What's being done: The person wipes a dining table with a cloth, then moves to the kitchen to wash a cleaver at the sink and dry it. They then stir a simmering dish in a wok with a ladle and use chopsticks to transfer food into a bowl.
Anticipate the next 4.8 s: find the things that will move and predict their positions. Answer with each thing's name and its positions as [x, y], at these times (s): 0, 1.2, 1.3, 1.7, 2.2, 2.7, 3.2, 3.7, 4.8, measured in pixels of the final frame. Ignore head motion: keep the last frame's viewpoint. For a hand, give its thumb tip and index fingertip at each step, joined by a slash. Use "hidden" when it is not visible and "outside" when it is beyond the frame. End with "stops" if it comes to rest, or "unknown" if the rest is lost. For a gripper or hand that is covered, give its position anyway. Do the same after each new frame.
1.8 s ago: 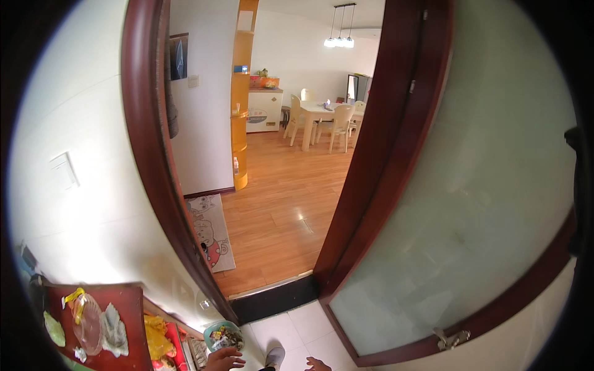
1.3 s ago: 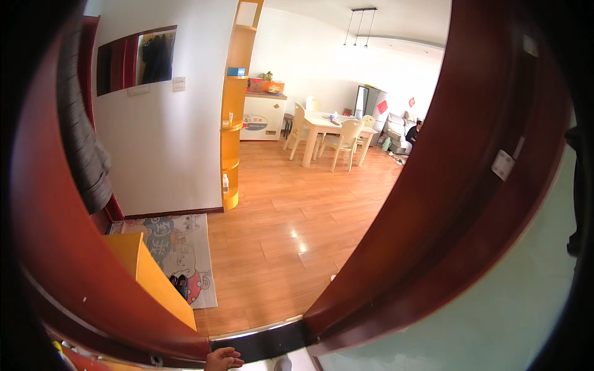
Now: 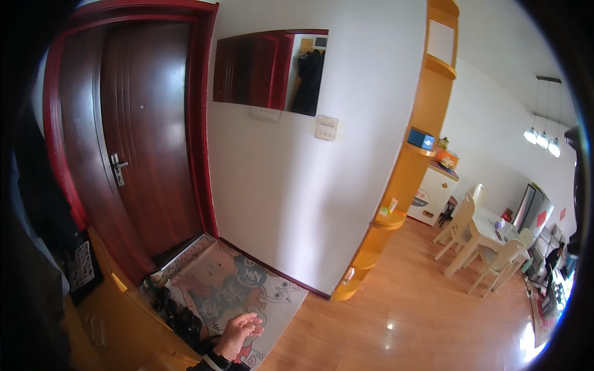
left hand: [253, 324]/[256, 315] [256, 136]/[248, 126] [254, 132]/[247, 122] unknown
right hand: outside [335, 296]/[337, 291] [322, 295]/[326, 293] [314, 293]/[315, 289] [318, 291]/[324, 285] [363, 281]/[365, 275] [424, 304]/[423, 301] [463, 302]/[462, 299] [519, 306]/[516, 308]

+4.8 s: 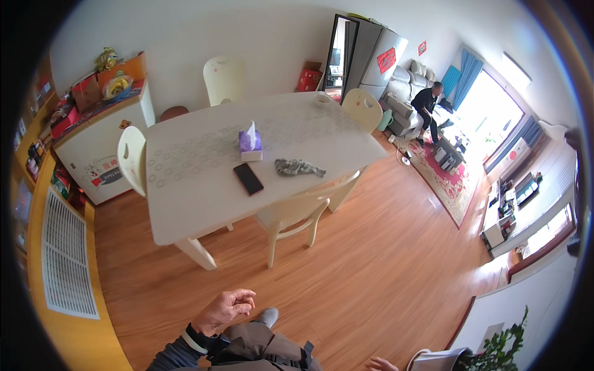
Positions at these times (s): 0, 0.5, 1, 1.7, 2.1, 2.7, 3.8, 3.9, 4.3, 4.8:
grey patterned cloth: [297, 168] [297, 168] [297, 168] [281, 170] [310, 141] [353, 145] [271, 123] [278, 112] [331, 99] [337, 96]
left hand: [251, 307]/[254, 296] [265, 254]/[267, 246] [314, 213]/[311, 205] [321, 200]/[320, 201] [306, 216]/[297, 211] [318, 201]/[308, 196] [320, 202]/[307, 203] [318, 208]/[305, 207] [314, 219]/[302, 217] [309, 225]/[298, 223]
right hand: [377, 370]/[377, 360] [452, 370]/outside [460, 173]/[455, 164] [285, 193]/[267, 182] [307, 163]/[300, 149] [351, 176]/[352, 160] [264, 162]/[253, 154] [267, 148]/[259, 140] [328, 137]/[326, 129] [323, 115]/[322, 117]

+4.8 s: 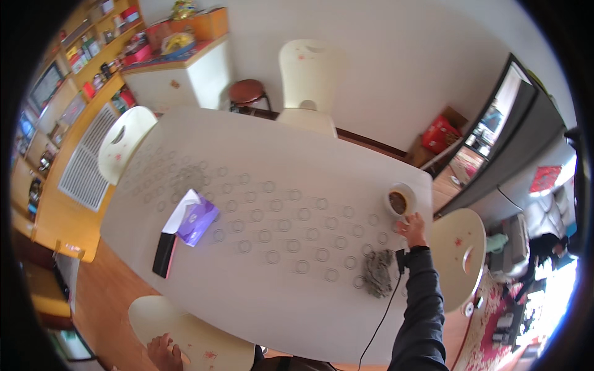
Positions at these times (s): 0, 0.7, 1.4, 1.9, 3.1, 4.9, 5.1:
grey patterned cloth: [378, 273] [378, 273] [378, 273] [369, 255] [415, 196] [311, 357] [398, 344]
white bowl of dark sauce: [399, 200] [336, 223] [241, 297] stops
left hand: [177, 349]/[170, 339] [175, 348]/[169, 337] [169, 346]/[164, 335] [177, 349]/[170, 340] [193, 365]/[188, 358] [208, 352]/[202, 342] [211, 354]/[205, 344]
right hand: [411, 212]/[409, 211] [355, 228]/[352, 225] [259, 301]/[256, 288] [356, 267]/[364, 248] [402, 206]/[409, 195] [317, 339]/[314, 325] [387, 332]/[400, 322]

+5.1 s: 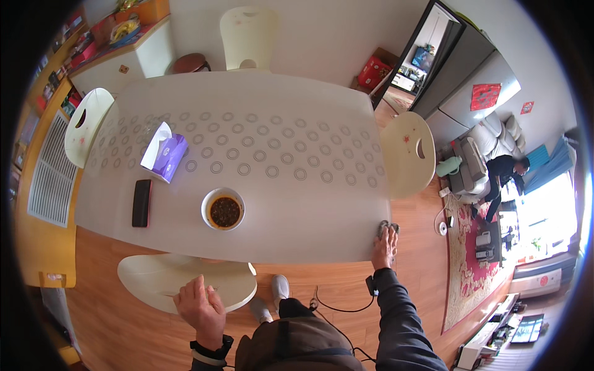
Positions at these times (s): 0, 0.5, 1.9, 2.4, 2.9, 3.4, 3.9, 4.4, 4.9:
grey patterned cloth: [387, 231] [268, 209] [375, 247] [378, 246] [335, 248] [319, 244] [385, 247] [324, 251] [364, 248]
white bowl of dark sauce: [223, 209] [223, 209] [223, 209] [223, 210] [226, 208] [222, 212] [165, 199] [117, 211] [99, 242]
left hand: [209, 289]/[200, 277] [206, 292]/[199, 280] [161, 219]/[166, 207] [189, 222]/[194, 212] [198, 223]/[206, 220] [191, 223]/[200, 220] [139, 218]/[147, 213] [97, 236]/[99, 234] [89, 261]/[95, 260]
right hand: [372, 239]/[381, 226] [264, 229]/[255, 213] [361, 256]/[370, 243] [364, 255]/[373, 242] [322, 264]/[328, 247] [311, 265]/[311, 245] [377, 256]/[385, 245] [320, 272]/[319, 254] [353, 260]/[357, 248]

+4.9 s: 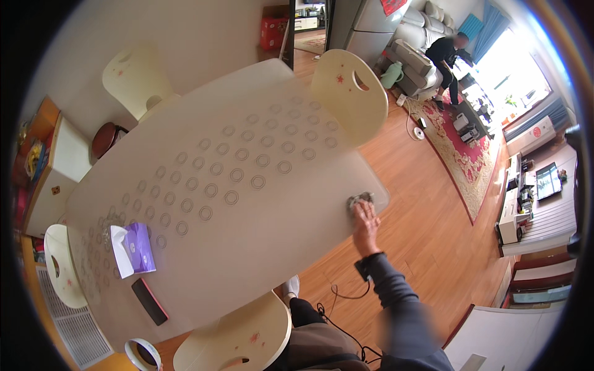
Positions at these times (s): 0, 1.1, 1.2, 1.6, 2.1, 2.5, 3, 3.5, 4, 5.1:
grey patterned cloth: [361, 203] [334, 334] [334, 332] [315, 338] [230, 366] [147, 300] [143, 299] [143, 300] [138, 231] [157, 161]
white bowl of dark sauce: [144, 355] [126, 321] [125, 321] [122, 324] [113, 319] [95, 300] [90, 295] stops
left hand: outside/[154, 369] [136, 333]/[133, 324] [135, 333]/[134, 324] [134, 334]/[135, 328] [125, 330]/[123, 318] [108, 309]/[107, 299] [117, 319]/[106, 310] [124, 315]/[112, 310] [126, 315]/[113, 310] unknown
right hand: [357, 219]/[354, 207] [338, 330]/[333, 322] [338, 327]/[332, 320] [312, 329]/[305, 325] [230, 361]/[221, 355] [147, 302]/[143, 289] [150, 312]/[137, 300] [152, 309]/[138, 298] [141, 248]/[134, 230] [155, 174]/[152, 157]

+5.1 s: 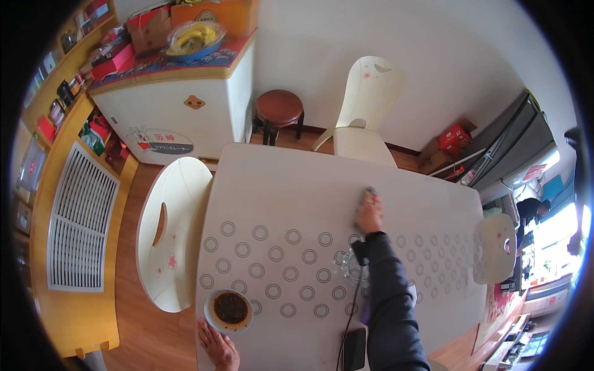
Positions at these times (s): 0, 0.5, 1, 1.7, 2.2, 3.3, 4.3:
grey patterned cloth: [367, 200] [325, 185] [317, 269] [352, 220] [294, 322] [296, 332] [296, 332]
purple tissue pack: [408, 295] [408, 295] [408, 295] [408, 295] [408, 295] [379, 296] [360, 239]
right hand: [358, 211]/[364, 192] [320, 201]/[327, 182] [310, 288]/[313, 268] [341, 240]/[349, 219] [292, 340]/[295, 321] [344, 313]/[387, 305] [336, 278]/[380, 260]

